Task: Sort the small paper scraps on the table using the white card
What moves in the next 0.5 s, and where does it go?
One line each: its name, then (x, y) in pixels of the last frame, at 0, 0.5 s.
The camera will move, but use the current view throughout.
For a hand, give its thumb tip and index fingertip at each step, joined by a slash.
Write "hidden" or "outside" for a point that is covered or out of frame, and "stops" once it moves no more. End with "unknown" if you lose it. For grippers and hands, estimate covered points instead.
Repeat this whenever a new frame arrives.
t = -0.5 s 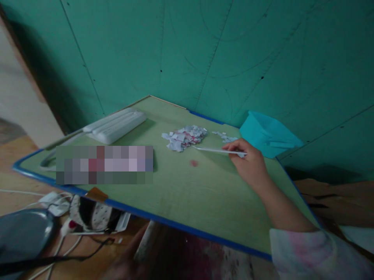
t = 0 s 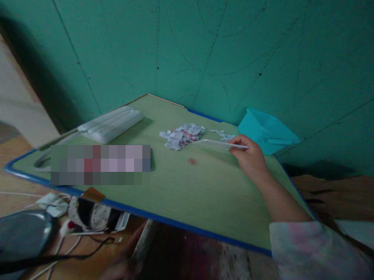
left hand: (143, 255)/(131, 257) (132, 257)/(130, 247)

